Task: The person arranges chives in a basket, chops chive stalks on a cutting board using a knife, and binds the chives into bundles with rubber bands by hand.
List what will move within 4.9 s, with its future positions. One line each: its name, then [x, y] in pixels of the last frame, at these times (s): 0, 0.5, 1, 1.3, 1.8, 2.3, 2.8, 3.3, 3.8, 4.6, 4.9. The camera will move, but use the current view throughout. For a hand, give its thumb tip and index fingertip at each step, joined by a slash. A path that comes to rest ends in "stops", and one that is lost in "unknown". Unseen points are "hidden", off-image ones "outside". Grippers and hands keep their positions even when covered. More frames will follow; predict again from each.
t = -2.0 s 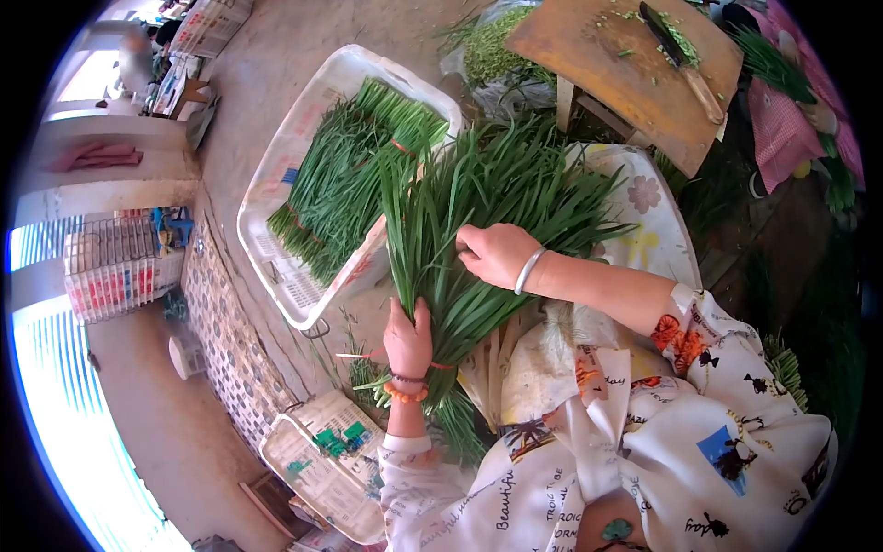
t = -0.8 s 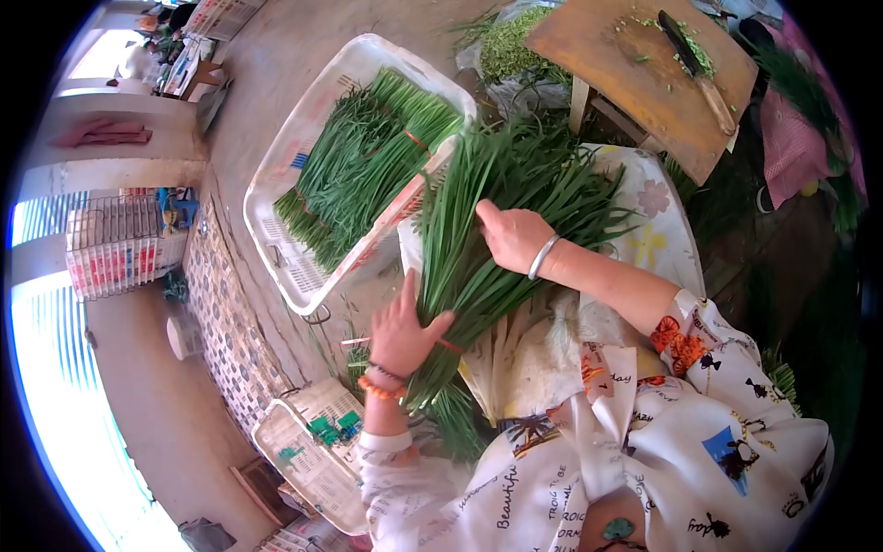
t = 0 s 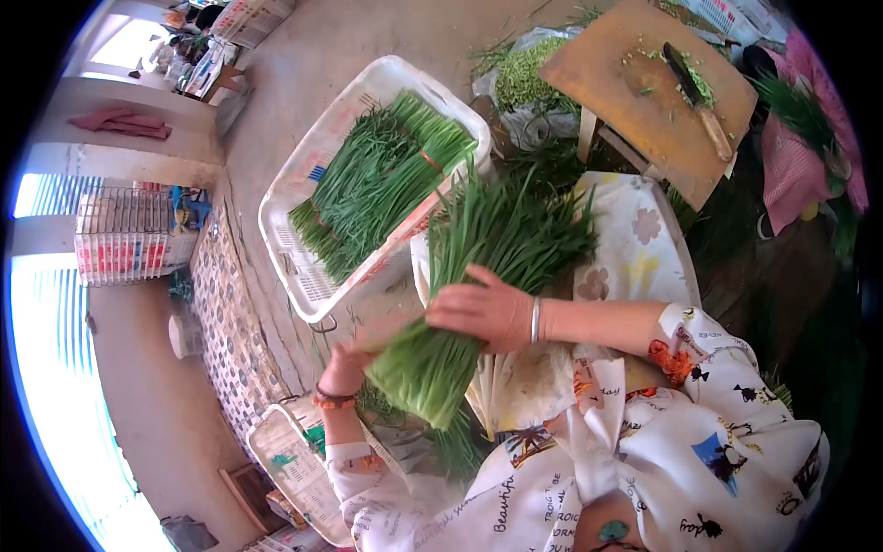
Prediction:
chive bundle tied with a red band: [472, 290] [473, 182] [414, 134] [372, 200] [456, 268] [456, 268] [461, 279] [431, 291] [442, 285] [453, 275] [454, 277]
left hand: [330, 340]/[382, 334] [548, 267]/[503, 213] [465, 194]/[323, 140] [405, 238]/[295, 186] [476, 293]/[432, 245] [481, 287]/[438, 235] [470, 305]/[438, 244] [446, 313]/[398, 262] [461, 305]/[416, 249] [472, 295]/[426, 248] [483, 294]/[440, 250]
right hand: [468, 339]/[430, 333] [516, 257]/[480, 132] [608, 9]/outside [625, 173]/[610, 82] [546, 215]/[542, 206] [527, 232]/[528, 226] [535, 222]/[533, 217] [661, 137]/[657, 127] [521, 252]/[526, 250] [513, 195]/[521, 189] [510, 218]/[519, 212]

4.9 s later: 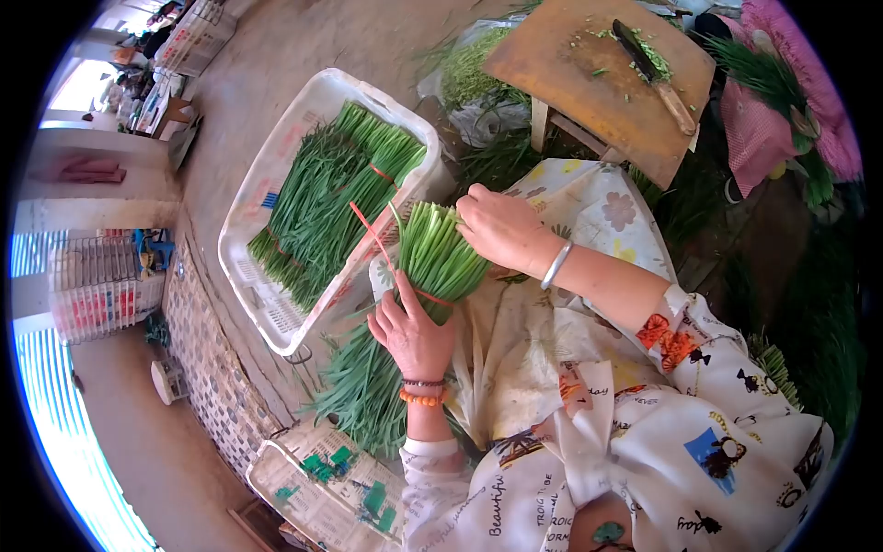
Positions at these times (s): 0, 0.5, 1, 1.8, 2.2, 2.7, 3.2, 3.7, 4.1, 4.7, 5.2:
chive bundle tied with a red band: [418, 297] [401, 302] [409, 305] [416, 291] [418, 293] [402, 299] [290, 312] [239, 223] [332, 162] [331, 155] [329, 165]
left hand: [451, 308]/[398, 272] [409, 326]/[377, 263] [398, 330]/[375, 268] [460, 300]/[430, 258] [462, 304]/[433, 263] [424, 310]/[373, 268] [307, 337]/[247, 316] [256, 228]/[245, 184] [349, 182]/[339, 148] [348, 129]/[346, 142] [352, 132]/[356, 148]
right hand: [467, 228]/[476, 220] [543, 189]/[521, 154] [443, 302]/[422, 270] [495, 206]/[506, 184] [508, 209]/[509, 203] [555, 189]/[562, 194] [528, 190]/[510, 154] [516, 216]/[509, 207] [505, 218]/[503, 207] [504, 217]/[501, 204] [510, 220]/[506, 207]

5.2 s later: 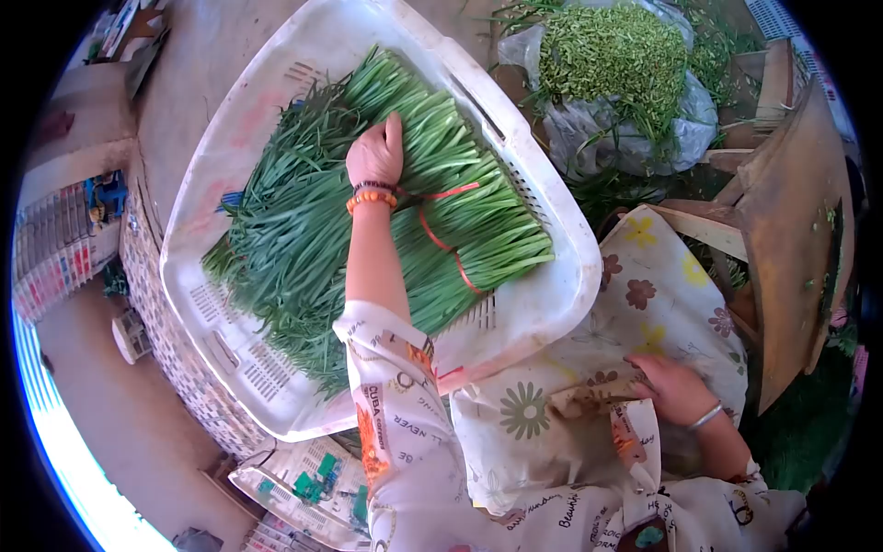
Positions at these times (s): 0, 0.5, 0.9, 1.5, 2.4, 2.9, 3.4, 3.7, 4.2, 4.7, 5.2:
chive bundle tied with a red band: [352, 193] [343, 200] [348, 214] stops
chive bundle tied with a red band: hidden hidden hidden hidden outside outside outside outside hidden hidden [805, 247]
right hand: [637, 390]/[635, 361] [631, 376]/[631, 347] [636, 375]/[635, 350] [711, 461]/[723, 434] outside outside outside outside unknown

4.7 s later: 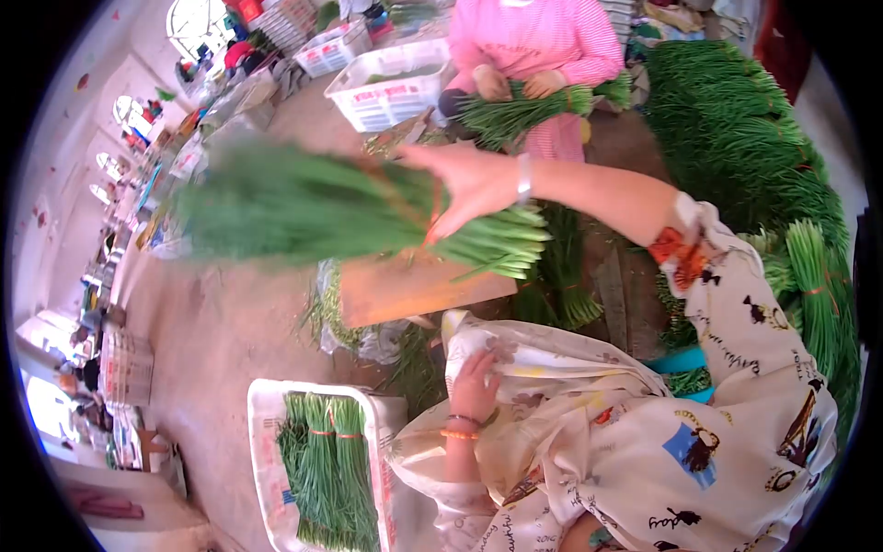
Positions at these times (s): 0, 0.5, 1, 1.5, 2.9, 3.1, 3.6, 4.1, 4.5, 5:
chive bundle tied with a red band: [359, 210] [371, 293] [379, 285] [364, 286] [366, 281] [366, 279] [372, 295] [366, 306] [354, 321] [355, 417]
knife with a wooden handle: [456, 218] [456, 218] [444, 218] [444, 226] [436, 242] [418, 231] [447, 218] stops
left hand: [497, 376]/[492, 355] [411, 325]/[391, 301] [438, 274]/[398, 228] [421, 251]/[383, 227] [420, 248]/[395, 234] [421, 248]/[395, 232] [403, 301]/[369, 249] [396, 293]/[362, 248] [376, 328]/[308, 300] [414, 498]/[330, 491]
right hand: [440, 233]/[398, 161] [408, 278]/[378, 260] [470, 238]/[472, 223] [488, 256]/[487, 242] [456, 261]/[465, 255] [431, 247]/[440, 240] [464, 229]/[469, 216] [446, 230]/[448, 240] [401, 300]/[399, 312] [356, 403]/[355, 438]

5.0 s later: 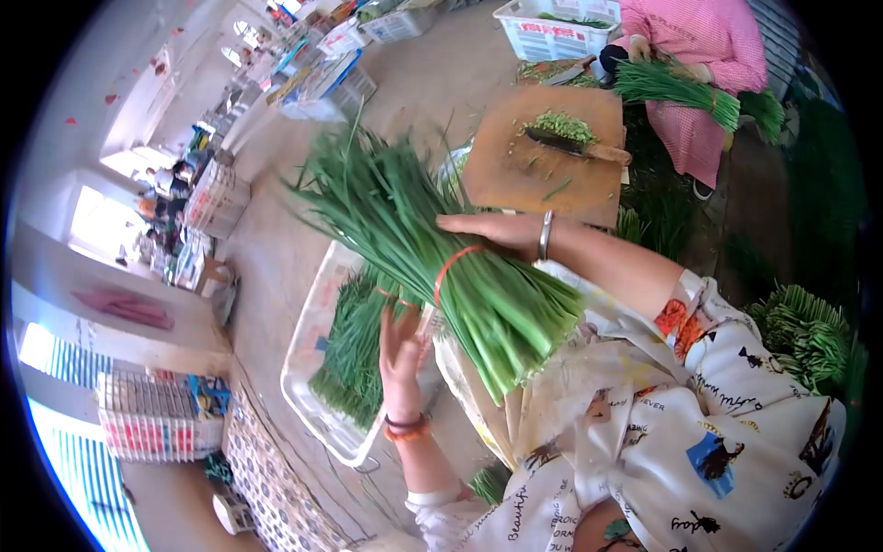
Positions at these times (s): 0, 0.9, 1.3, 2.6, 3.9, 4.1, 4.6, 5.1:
chive bundle tied with a red band: [430, 255] [412, 347] [418, 358] [380, 364] [412, 346] [401, 336] [444, 371] [431, 374]
left hand: [442, 344]/[374, 305] [405, 375]/[429, 348] [411, 389]/[436, 357] [387, 394]/[404, 377] [419, 388]/[415, 374] [423, 387]/[387, 374] [433, 430]/[427, 416] [413, 402]/[412, 392]
right hand: [440, 222]/[423, 257] [464, 332]/[456, 329] [493, 324]/[494, 327] [553, 326]/[560, 323] [466, 260]/[460, 283] [465, 380]/[465, 383] [475, 426]/[452, 427] [485, 409]/[487, 410]

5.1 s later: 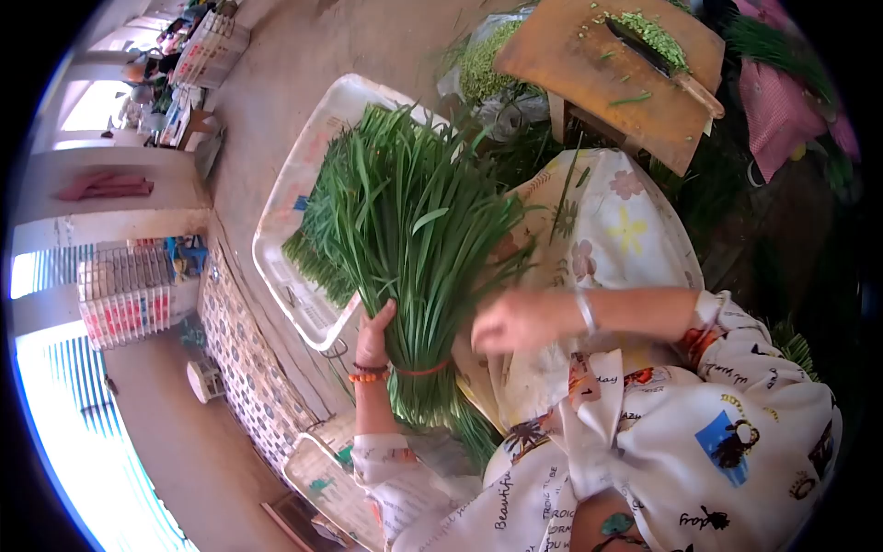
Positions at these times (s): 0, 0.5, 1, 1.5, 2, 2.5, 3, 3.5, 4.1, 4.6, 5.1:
left hand: [393, 303]/[394, 286] [404, 292]/[405, 276] [406, 292]/[408, 278] [411, 290]/[410, 276] stops
right hand: [484, 349]/[485, 345] [483, 254]/[478, 247] [506, 286]/[499, 278] [492, 245]/[485, 240] [463, 244]/[470, 253] [465, 263]/[468, 265] [468, 286]/[453, 284] [472, 363]/[453, 357] [584, 230]/[588, 221] [507, 280]/[493, 265] [455, 345]/[439, 331]

